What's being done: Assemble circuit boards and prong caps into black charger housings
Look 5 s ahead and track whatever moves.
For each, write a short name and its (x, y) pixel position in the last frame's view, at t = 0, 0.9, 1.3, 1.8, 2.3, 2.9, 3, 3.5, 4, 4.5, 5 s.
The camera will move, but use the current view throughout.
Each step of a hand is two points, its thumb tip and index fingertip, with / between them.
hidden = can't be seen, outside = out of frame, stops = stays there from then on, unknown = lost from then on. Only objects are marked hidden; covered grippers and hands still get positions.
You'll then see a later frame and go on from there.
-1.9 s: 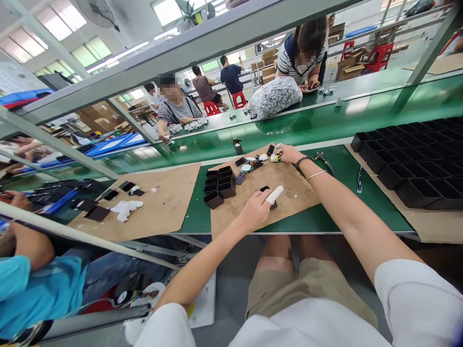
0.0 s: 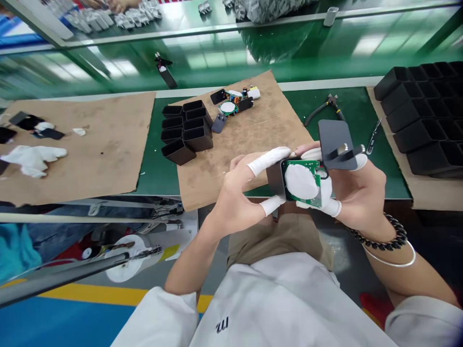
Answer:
black charger housing: (276, 179) (278, 181) (279, 182) (280, 203) (273, 173) (282, 149) (290, 136) (281, 157) (282, 156) (289, 149) (291, 162)
circuit board with wired prong cap: (305, 181) (299, 180) (293, 179) (275, 188) (282, 164) (284, 143) (299, 129) (279, 151) hidden hidden hidden
left hand: (288, 196)/(292, 152) (283, 195)/(288, 158) (286, 203)/(283, 165) (268, 226)/(285, 193) (281, 187)/(271, 159) (267, 187)/(264, 154) (263, 183)/(256, 150) (265, 173)/(259, 146) (275, 156)/(278, 147) (281, 178)/(262, 142) (301, 179)/(277, 148)
right hand: (298, 197)/(310, 160) (294, 197)/(299, 171) (283, 203)/(286, 170) (298, 170)/(291, 149) (295, 173)/(289, 165) (286, 167)/(281, 155) (291, 159)/(289, 148) (280, 169)/(271, 159) (279, 167)/(273, 158) (282, 156)/(286, 151) (295, 150)/(290, 157)

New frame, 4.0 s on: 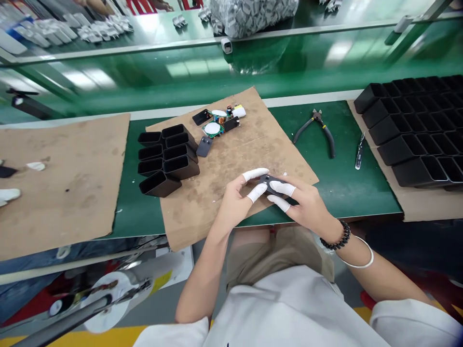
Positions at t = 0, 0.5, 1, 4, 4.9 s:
black charger housing: (273, 187) (280, 177) (285, 201) (246, 71) (246, 71)
black charger housing: hidden hidden hidden (250, 194) (266, 192)
circuit board with wired prong cap: (236, 114) (236, 114) (236, 114) hidden (332, 191)
left hand: (267, 184)/(268, 171) (275, 205)/(252, 169) (297, 217)/(268, 184) (258, 199)/(243, 169) (271, 205)/(260, 173)
right hand: (272, 194)/(265, 186) (274, 181)/(277, 175) (287, 179)/(282, 184) unknown

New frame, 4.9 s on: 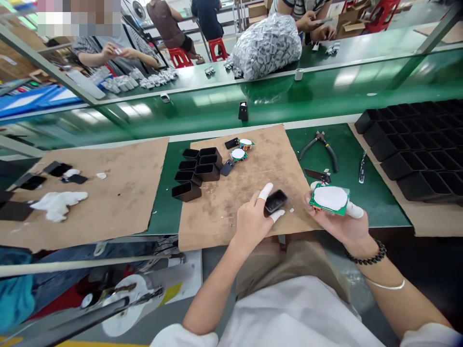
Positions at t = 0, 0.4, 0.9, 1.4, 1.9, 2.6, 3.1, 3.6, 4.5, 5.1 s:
black charger housing: (275, 201) (283, 205) (280, 217) (289, 226) (288, 232) (281, 236) (295, 255) (285, 213) (295, 200) (282, 208)
circuit board with wired prong cap: (329, 198) (308, 208) (295, 222) (307, 233) (307, 240) (294, 241) (307, 256) (293, 208) (300, 194) (282, 203)
left hand: (279, 214)/(270, 184) (287, 228)/(267, 180) (293, 234)/(287, 196) (299, 244)/(301, 203) (298, 250)/(302, 209) (293, 255)/(288, 214) (301, 298)/(306, 236) (293, 221)/(285, 196) (262, 214)/(260, 201) (283, 220)/(273, 198)
right hand: (337, 199)/(319, 187) (306, 221)/(309, 195) (288, 242)/(295, 206) (300, 246)/(309, 214) (301, 254)/(308, 222) (290, 265)/(286, 221) (324, 246)/(326, 236) (300, 216)/(293, 211) (291, 210)/(286, 202) (286, 216)/(280, 205)

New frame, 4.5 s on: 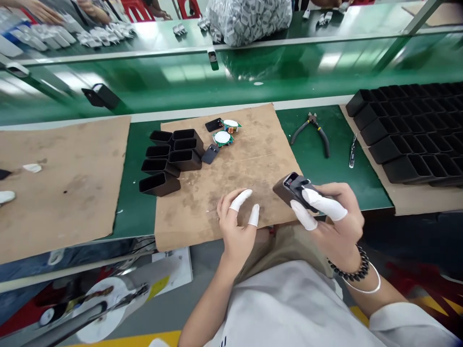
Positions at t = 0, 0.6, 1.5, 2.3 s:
black charger housing: (291, 190) (276, 200) (272, 196) (290, 193)
circuit board with wired prong cap: (297, 184) (275, 194) (273, 190) hidden
left hand: (253, 206)/(251, 193) (275, 211)/(265, 188) (277, 209)/(265, 188) (282, 218)/(258, 186)
right hand: (285, 201)/(281, 193) (280, 207)/(274, 197) (276, 194)/(268, 192) (293, 180)/(286, 178)

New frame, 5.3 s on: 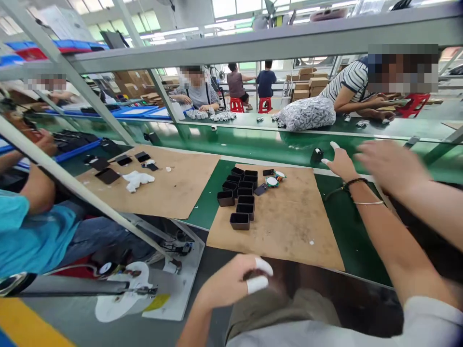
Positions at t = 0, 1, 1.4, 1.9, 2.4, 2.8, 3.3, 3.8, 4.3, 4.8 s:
black charger housing: (240, 221) (248, 221) (282, 234) (304, 241) (302, 239) (313, 240) (313, 240) (316, 245) (318, 249) (317, 252)
circuit board with wired prong cap: (279, 175) (300, 188) (302, 188) (317, 204) (318, 206) (329, 208) (348, 230) (340, 248) (343, 251) (340, 252)
left hand: (265, 279)/(270, 277) (247, 221)/(245, 207) (280, 240)/(276, 220) (296, 249)/(299, 226) (305, 251)/(300, 223) (303, 257)/(312, 222) (316, 265)/(308, 217) (323, 262)/(327, 230) (325, 266)/(331, 234) (323, 269)/(328, 236)

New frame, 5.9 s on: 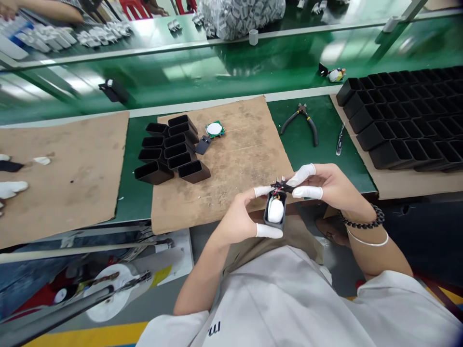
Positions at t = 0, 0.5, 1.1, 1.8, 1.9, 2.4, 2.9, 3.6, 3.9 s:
black charger housing: (275, 211) (266, 179) (276, 167) (262, 179) (263, 177) (261, 190) (249, 192) (244, 186) (244, 187)
circuit board with wired prong cap: (276, 206) (269, 173) (279, 162) (261, 173) (263, 171) (277, 179) (268, 190) (244, 162) (243, 161)
left hand: (287, 235)/(282, 193) (269, 188)/(260, 168) (248, 197)/(233, 175) (250, 196)/(238, 176) (256, 197)/(239, 175) (281, 207)/(254, 172) (244, 195)/(257, 178) (264, 202)/(235, 169) (270, 200)/(237, 172)
right hand: (289, 192)/(291, 188) (269, 183)/(267, 183) (268, 180)/(266, 176) (263, 186)/(260, 179) (264, 184)/(267, 176) (274, 177)/(271, 171) (277, 186)/(273, 184) (292, 193)/(305, 165) (272, 222)/(265, 195)

